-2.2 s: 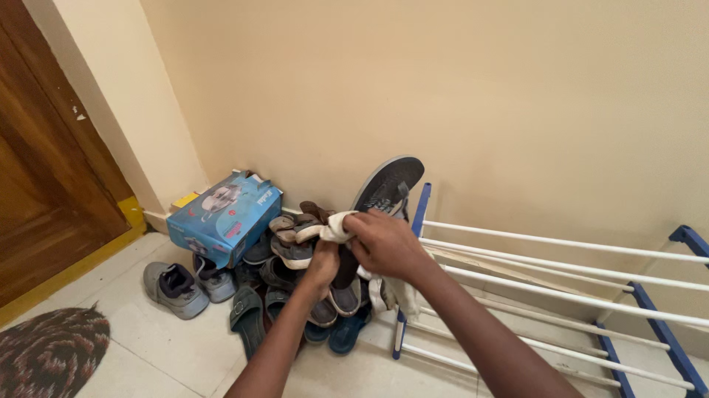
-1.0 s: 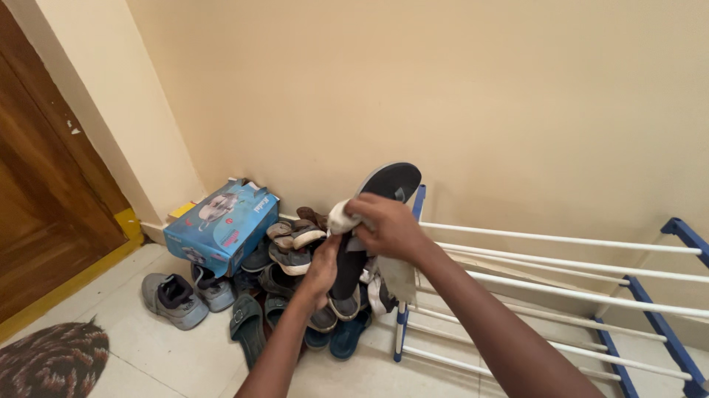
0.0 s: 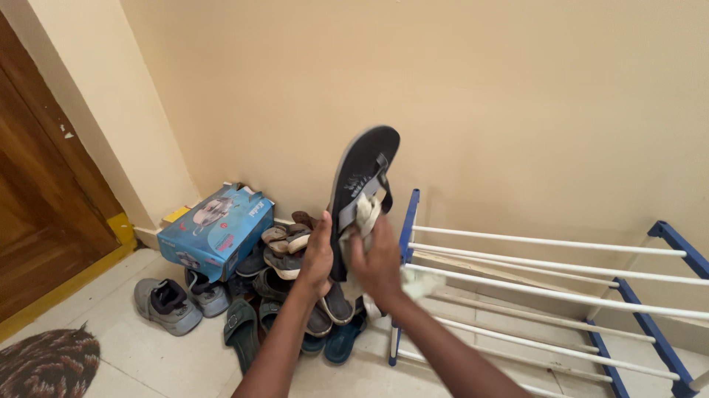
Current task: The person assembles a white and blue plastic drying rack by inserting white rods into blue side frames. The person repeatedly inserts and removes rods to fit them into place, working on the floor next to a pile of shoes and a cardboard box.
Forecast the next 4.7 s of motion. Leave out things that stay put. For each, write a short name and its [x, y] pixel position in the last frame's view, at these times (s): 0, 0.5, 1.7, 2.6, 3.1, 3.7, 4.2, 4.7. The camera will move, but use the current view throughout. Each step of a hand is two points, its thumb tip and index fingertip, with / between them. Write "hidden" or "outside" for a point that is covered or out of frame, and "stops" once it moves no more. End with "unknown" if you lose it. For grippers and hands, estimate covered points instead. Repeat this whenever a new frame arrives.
black flip-flop with grey strap: [359, 193] [345, 184] [326, 201] [319, 194] [296, 174] [311, 243] [310, 260] [316, 254]
off-white cleaning cloth: [382, 249] [364, 256] [362, 223] [379, 201] [335, 311] [370, 302] [379, 293] [382, 365]
left hand: [323, 213]/[346, 212] [325, 209]/[333, 198] [294, 214]/[326, 212] [281, 203]/[330, 207] [251, 208]/[305, 206] [304, 256]/[305, 245] [303, 267]/[292, 263] [312, 247]/[304, 256]
right hand: [356, 232]/[363, 222] [350, 193]/[356, 176] [359, 157]/[355, 148] [393, 130]/[390, 129] [309, 268]/[306, 257] [386, 247]/[372, 233] [402, 247]/[384, 245] [380, 356]/[387, 349]

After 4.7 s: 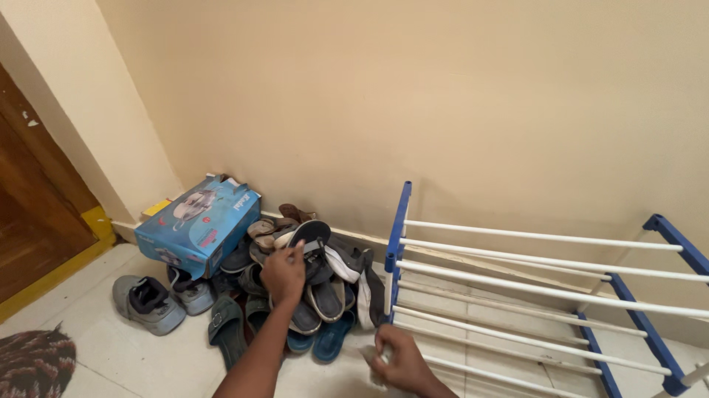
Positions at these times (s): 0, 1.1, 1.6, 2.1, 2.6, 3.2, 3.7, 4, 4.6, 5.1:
off-white cleaning cloth: [377, 367] [438, 355] [438, 355] [438, 355] [438, 355] hidden hidden hidden hidden hidden
white plastic rod: [543, 235] [543, 235] [543, 235] [543, 235] [537, 231] [568, 247] [586, 253] [587, 253] [581, 253] [587, 253]
left hand: [303, 244]/[295, 253] [406, 225]/[400, 203] [456, 234]/[447, 205] [625, 241]/[604, 230] [645, 249]/[607, 254] [653, 277]/[608, 264] [656, 279]/[621, 279] [654, 281]/[617, 279] [636, 282]/[615, 273] [638, 283]/[617, 279]
right hand: [375, 357]/[382, 351] [471, 237]/[479, 222] [652, 242]/[666, 225] [676, 253]/[672, 247] [672, 253]/[665, 251] [670, 255]/[664, 254] [669, 251]/[663, 243] [668, 252]/[663, 242] [660, 252]/[657, 243] [659, 251]/[660, 241]

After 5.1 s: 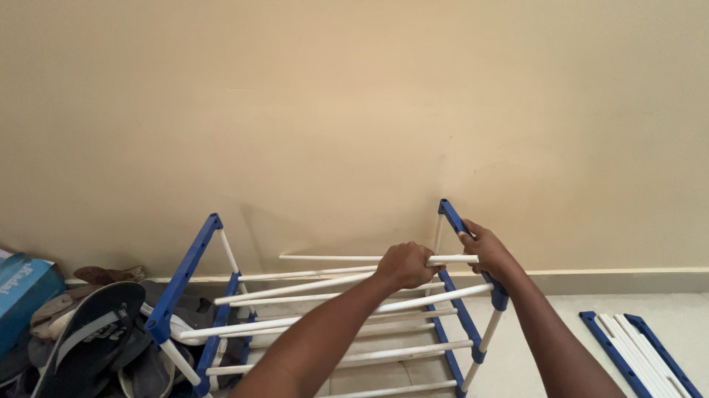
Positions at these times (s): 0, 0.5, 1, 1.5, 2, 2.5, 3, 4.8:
white plastic rod: [377, 259] [369, 262] [361, 252] [359, 243] [352, 264] [387, 264] [383, 277] hidden
white plastic rod: [330, 283] [319, 290] [316, 286] [314, 275] [327, 279] [384, 272] [378, 289] hidden
white plastic rod: [338, 316] [338, 316] [338, 316] [338, 316] [338, 316] [338, 318] [361, 349] hidden
left hand: [445, 270]/[432, 269] [456, 269]/[420, 277] [448, 270]/[425, 270] [434, 277]/[415, 271] [450, 279]/[413, 271] [471, 300]/[457, 291] [459, 316]/[434, 308] [406, 264]/[385, 253]
right hand: [459, 233]/[462, 222] [457, 231]/[458, 237] [458, 232]/[458, 239] [464, 232]/[465, 235] [469, 229]/[468, 235] [475, 253]/[482, 267] [492, 255]/[500, 267] unknown

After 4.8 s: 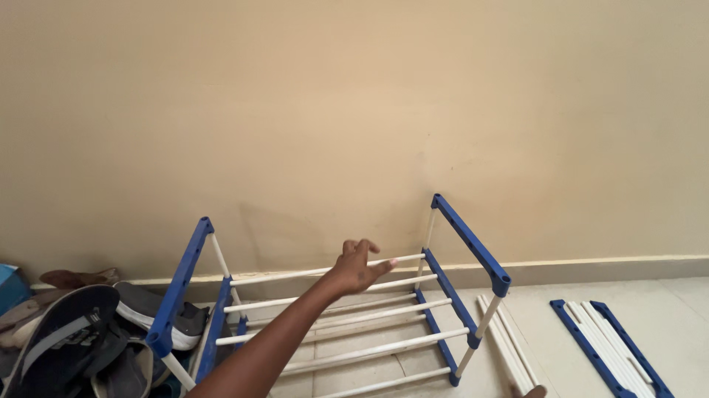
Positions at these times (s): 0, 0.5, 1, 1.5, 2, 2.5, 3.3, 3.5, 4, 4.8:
blue plastic side bar: [470, 240] [470, 240] [487, 237] [481, 240] [480, 242] [479, 232] [476, 238] [471, 240] [474, 236] [486, 229]
left hand: [396, 261]/[374, 250] [439, 295]/[422, 274] [503, 311]/[504, 299] [501, 293]/[499, 293] [502, 293]/[504, 301] [502, 292]/[501, 307] [427, 231]/[415, 206] [432, 230]/[428, 209] [435, 231]/[434, 219] [445, 231]/[443, 228]

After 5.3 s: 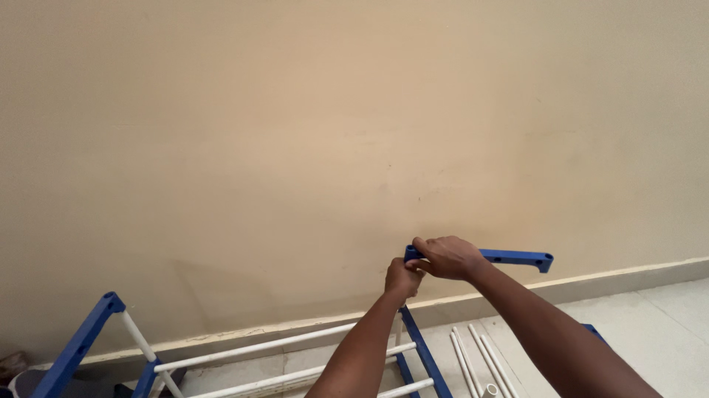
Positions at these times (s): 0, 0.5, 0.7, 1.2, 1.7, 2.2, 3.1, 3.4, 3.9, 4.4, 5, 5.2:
blue plastic side bar: [482, 256] [483, 276] [479, 251] [481, 276] [480, 249] [479, 254] [488, 269] [486, 257] [491, 272] [498, 261] [512, 261] [527, 313]
left hand: [423, 268]/[417, 277] [413, 264]/[414, 276] [414, 268]/[413, 276] [408, 256]/[413, 272] [419, 265]/[417, 277] [411, 261]/[414, 275] [427, 273]/[414, 274] [421, 277]/[416, 280] [423, 271]/[415, 276] [420, 270]/[419, 276] [420, 295]/[416, 286] [419, 304]/[411, 295]
right hand: [408, 265]/[427, 253] [401, 259]/[421, 257] [405, 263]/[423, 251] [400, 257]/[417, 257] [406, 258]/[420, 250] [400, 257]/[418, 251] [408, 264]/[418, 258] [417, 274]/[417, 259] [408, 270]/[420, 257] [415, 254]/[421, 245] [485, 254]/[479, 234] [498, 299]/[490, 276]

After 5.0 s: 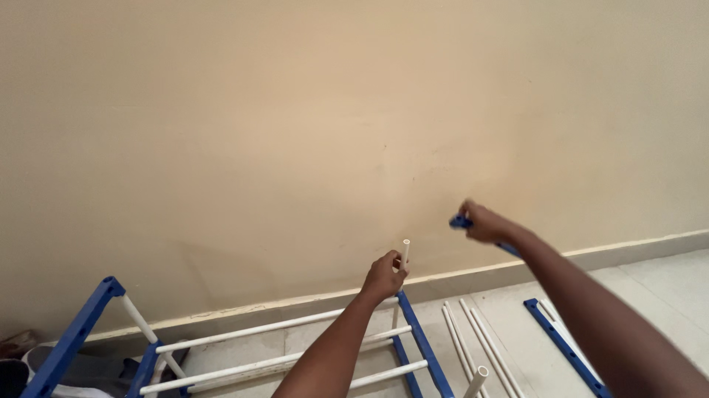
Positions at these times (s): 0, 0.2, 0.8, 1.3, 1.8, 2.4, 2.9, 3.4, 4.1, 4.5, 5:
blue plastic side bar: [493, 238] [507, 286] [521, 344] [532, 358] [544, 344] [528, 333] [512, 337] [534, 340] [537, 320] [535, 319] [545, 314]
left hand: [407, 271]/[403, 263] [406, 280]/[398, 272] [412, 309]/[392, 286] [415, 306]/[393, 282] [414, 305]/[394, 283] [415, 306]/[393, 284] [414, 305]/[392, 283] [414, 304]/[392, 282] [413, 301]/[391, 280] stops
right hand: [468, 232]/[462, 213] [480, 275]/[473, 253] [521, 332]/[521, 309] [540, 383]/[534, 366] [554, 378]/[552, 355] [542, 370]/[541, 359] [523, 381]/[519, 358] [544, 371]/[544, 357] [550, 359]/[548, 346] [539, 354]/[542, 342] [536, 345]/[547, 331]

